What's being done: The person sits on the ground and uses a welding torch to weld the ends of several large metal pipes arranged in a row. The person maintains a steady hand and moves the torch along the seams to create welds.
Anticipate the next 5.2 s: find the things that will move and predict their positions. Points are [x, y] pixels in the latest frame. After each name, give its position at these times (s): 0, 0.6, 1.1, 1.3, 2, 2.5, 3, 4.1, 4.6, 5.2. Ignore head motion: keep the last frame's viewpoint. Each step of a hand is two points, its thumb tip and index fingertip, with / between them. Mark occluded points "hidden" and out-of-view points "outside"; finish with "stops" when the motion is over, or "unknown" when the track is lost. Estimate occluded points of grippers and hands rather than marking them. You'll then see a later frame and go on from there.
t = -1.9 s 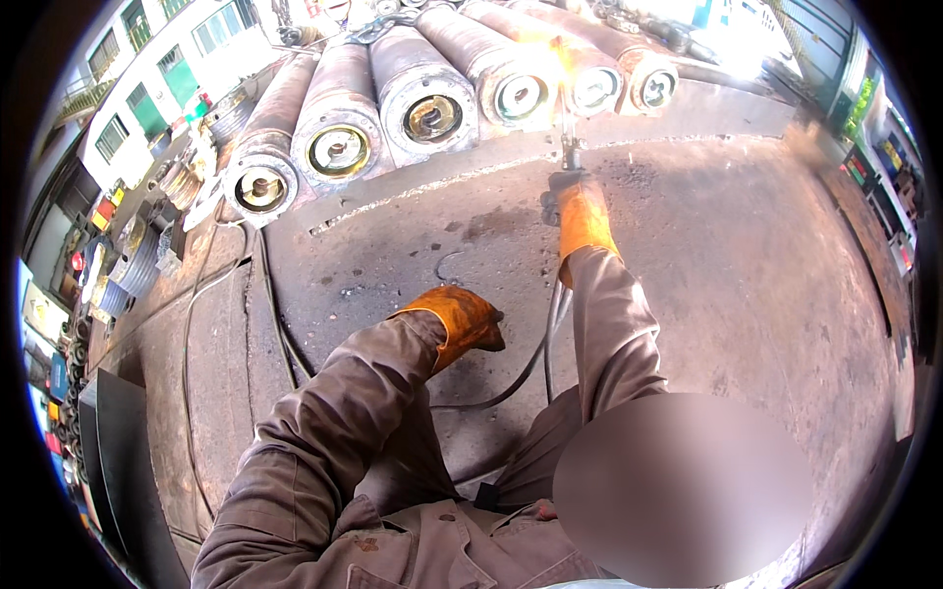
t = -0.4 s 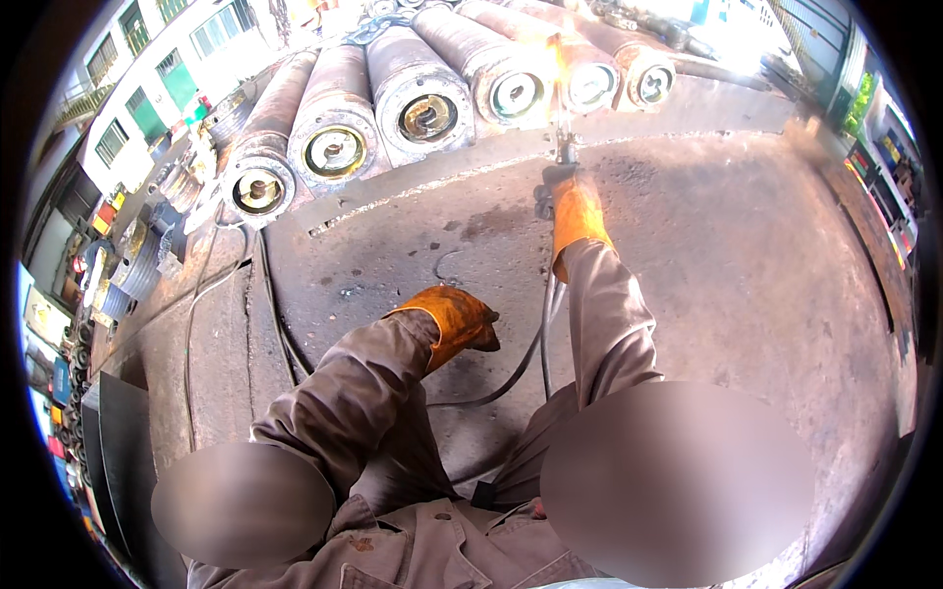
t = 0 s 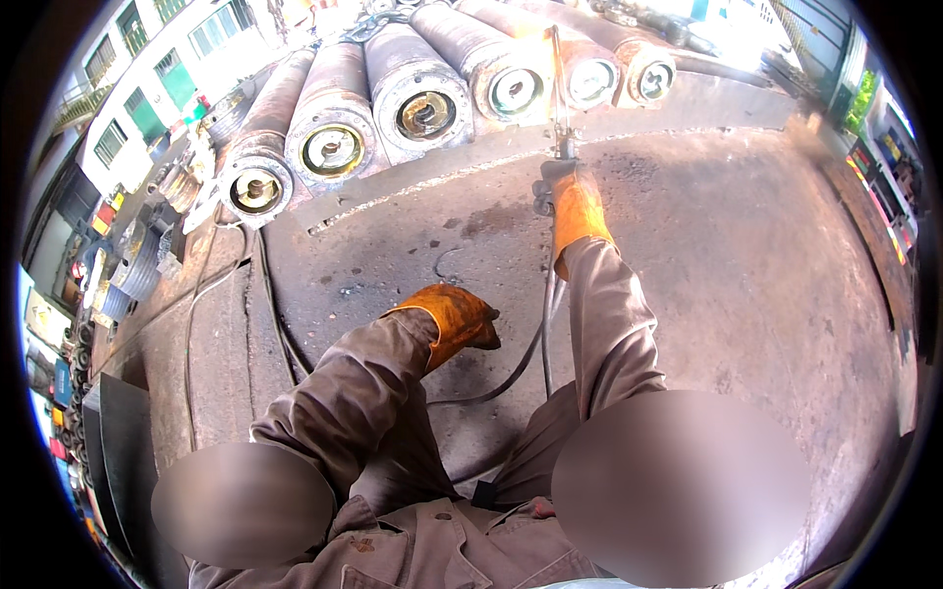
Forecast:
metal gas torch with hoses: [564, 140] [580, 156] [582, 159] [585, 158] [593, 171] [582, 174] [578, 164] stops
left hand: [486, 341]/[487, 313] [489, 342]/[489, 320] [483, 343]/[486, 317] [486, 341]/[488, 314] [498, 325]/[491, 304] [495, 324]/[486, 308] [490, 336]/[485, 310] [491, 339]/[487, 309] [479, 329]/[473, 314] [491, 344]/[489, 313]
right hand: [555, 166]/[547, 171] [569, 189]/[562, 198] [567, 188]/[559, 201] [567, 191]/[561, 205] [576, 205]/[571, 210] [568, 205]/[564, 211] [563, 195]/[559, 204] stops

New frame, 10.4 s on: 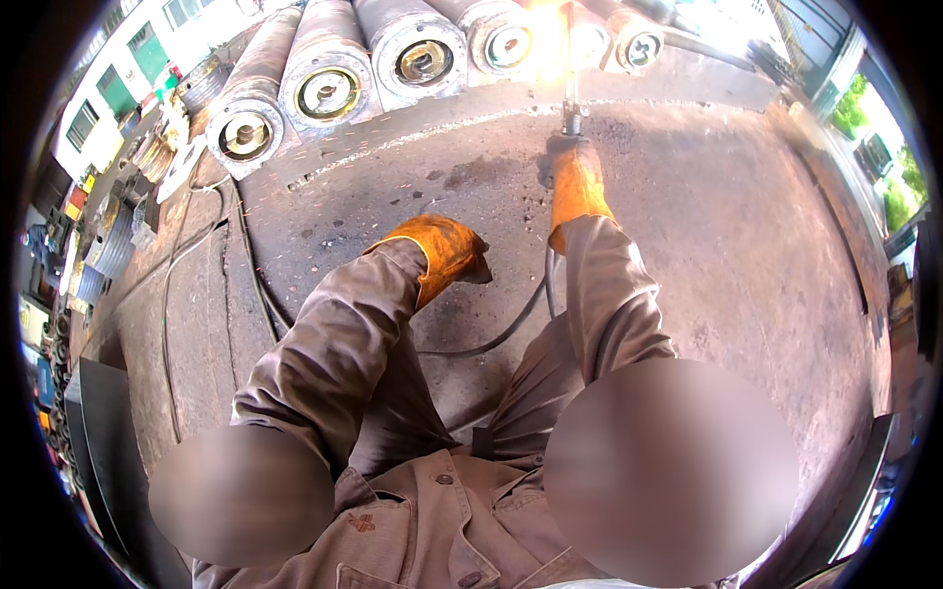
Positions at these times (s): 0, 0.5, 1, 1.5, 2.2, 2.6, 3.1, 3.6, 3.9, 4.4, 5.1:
metal gas torch with hoses: [573, 116] [570, 122] [574, 124] [573, 122] [566, 132] [571, 138] [563, 142] [549, 148] [543, 148] [573, 129] [554, 124]
right hand: [552, 138]/[547, 148] [550, 145]/[543, 157] [556, 151]/[547, 158] [555, 148]/[546, 155] [545, 156]/[543, 162] [553, 158]/[546, 165] [543, 163]/[540, 171] [528, 168]/[526, 176] [522, 167]/[522, 174] [539, 150]/[539, 155] [530, 148]/[524, 164]

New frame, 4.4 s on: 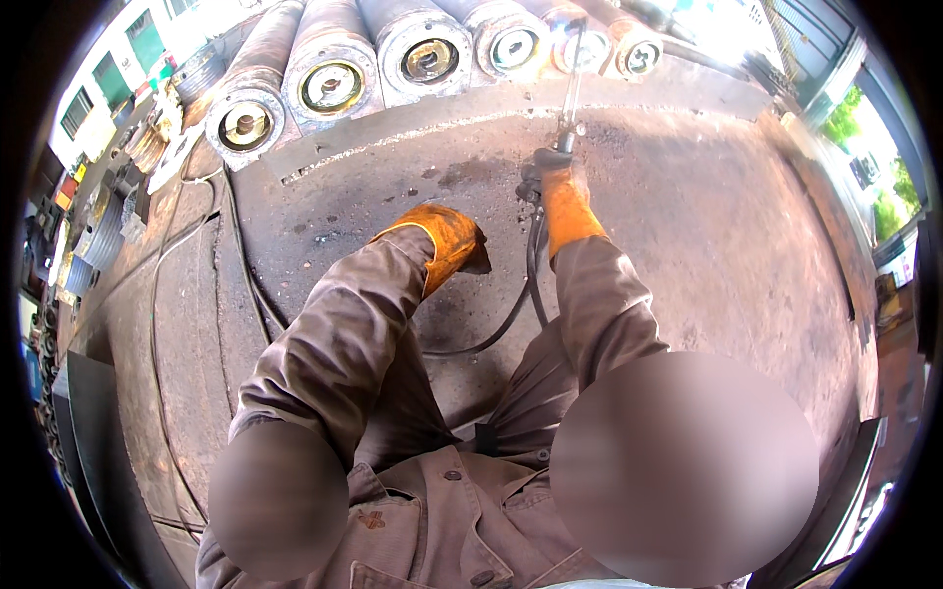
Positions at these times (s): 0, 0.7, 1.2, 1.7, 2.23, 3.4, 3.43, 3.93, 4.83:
metal gas torch with hoses: [567, 133] [550, 127] [547, 125] [537, 122] [543, 129] [534, 129] stops
right hand: [534, 152]/[533, 157] [526, 149]/[519, 165] [526, 153]/[521, 170] [522, 155]/[518, 173] [527, 158]/[521, 171] [522, 160]/[514, 171] stops

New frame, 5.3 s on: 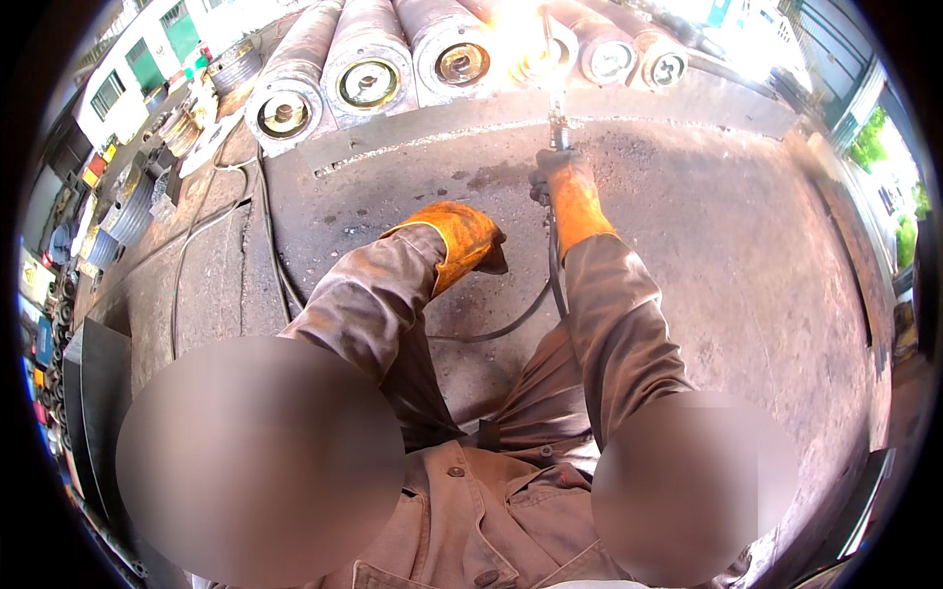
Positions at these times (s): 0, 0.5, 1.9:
left hand: [492, 271]/[489, 239] [497, 262]/[486, 241] [512, 248]/[508, 218]

